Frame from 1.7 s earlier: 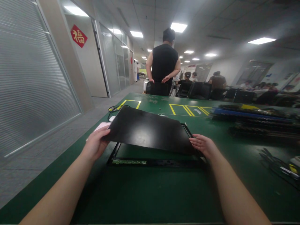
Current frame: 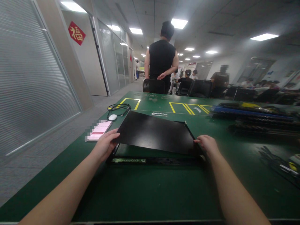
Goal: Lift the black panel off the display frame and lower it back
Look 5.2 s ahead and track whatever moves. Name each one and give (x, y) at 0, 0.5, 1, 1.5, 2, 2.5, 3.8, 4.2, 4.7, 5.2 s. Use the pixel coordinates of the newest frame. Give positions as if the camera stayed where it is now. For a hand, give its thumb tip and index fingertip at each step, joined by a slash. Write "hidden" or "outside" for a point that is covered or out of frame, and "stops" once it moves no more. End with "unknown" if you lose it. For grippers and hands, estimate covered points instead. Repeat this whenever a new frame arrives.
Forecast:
thin black display panel: (157, 132) (157, 133) (157, 134) (157, 134) (158, 134) (157, 134) (158, 137) stops
left hand: (122, 134)/(123, 129) (121, 137)/(123, 132) (122, 138)/(124, 131) (122, 136)/(124, 128) (122, 136)/(124, 128) (123, 137)/(124, 129) (124, 138)/(123, 134) (124, 140)/(123, 136) (124, 141)/(123, 138) (125, 143)/(125, 136)

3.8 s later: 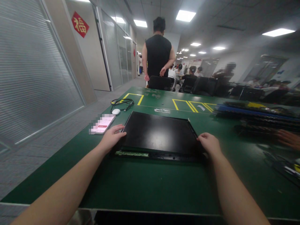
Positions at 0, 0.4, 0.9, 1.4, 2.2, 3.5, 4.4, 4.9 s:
left hand: (127, 132)/(127, 128) (127, 134)/(126, 131) (127, 135)/(126, 133) (128, 137)/(128, 130) (124, 149)/(130, 135) (123, 149)/(128, 134) stops
right hand: (199, 138)/(198, 139) (199, 138)/(198, 139) (199, 138)/(198, 139) (199, 138)/(198, 139) (199, 138)/(198, 139) (199, 140)/(195, 137) (200, 144)/(195, 138) (200, 144)/(195, 138)

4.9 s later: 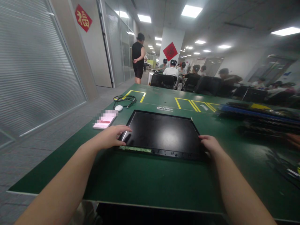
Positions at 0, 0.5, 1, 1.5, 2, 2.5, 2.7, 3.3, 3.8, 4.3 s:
thin black display panel: (163, 132) (164, 132) (163, 132) (162, 131) (161, 129) (161, 129) (161, 128) (162, 129) (163, 125) (166, 119)
left hand: (125, 143)/(132, 132) (126, 143)/(132, 134) (125, 134)/(123, 129) (124, 129)/(127, 129) (125, 126)/(126, 122) (129, 128)/(125, 121) (130, 127)/(126, 122) (128, 126)/(130, 123) (130, 124)/(132, 117) (126, 122)/(128, 113)
right hand: (201, 144)/(197, 137) (201, 143)/(197, 138) (200, 142)/(197, 138) (199, 141)/(196, 138) (199, 141)/(196, 138) (199, 141)/(196, 137) (200, 141)/(196, 137) (199, 141)/(196, 138) (198, 137)/(197, 134) (201, 130)/(198, 131)

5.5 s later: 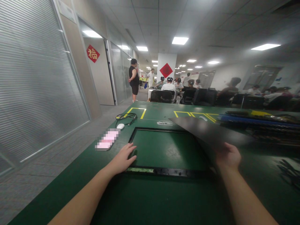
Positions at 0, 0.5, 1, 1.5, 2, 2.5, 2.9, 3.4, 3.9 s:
thin black display panel: (206, 133) (212, 136) (217, 139) (216, 139) (215, 139) (216, 139) (216, 138) (202, 131) (181, 131)
left hand: (136, 157)/(137, 148) (136, 158)/(138, 150) (136, 158)/(137, 150) (136, 158)/(137, 150) (136, 158)/(136, 150) (135, 158)/(137, 150) (136, 158)/(137, 151) (134, 148)/(134, 142) (122, 137)/(127, 137)

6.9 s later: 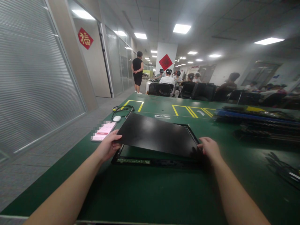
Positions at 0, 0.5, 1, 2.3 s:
left hand: (124, 138)/(120, 136) (127, 139)/(122, 138) (129, 140)/(123, 139) (129, 141)/(124, 139)

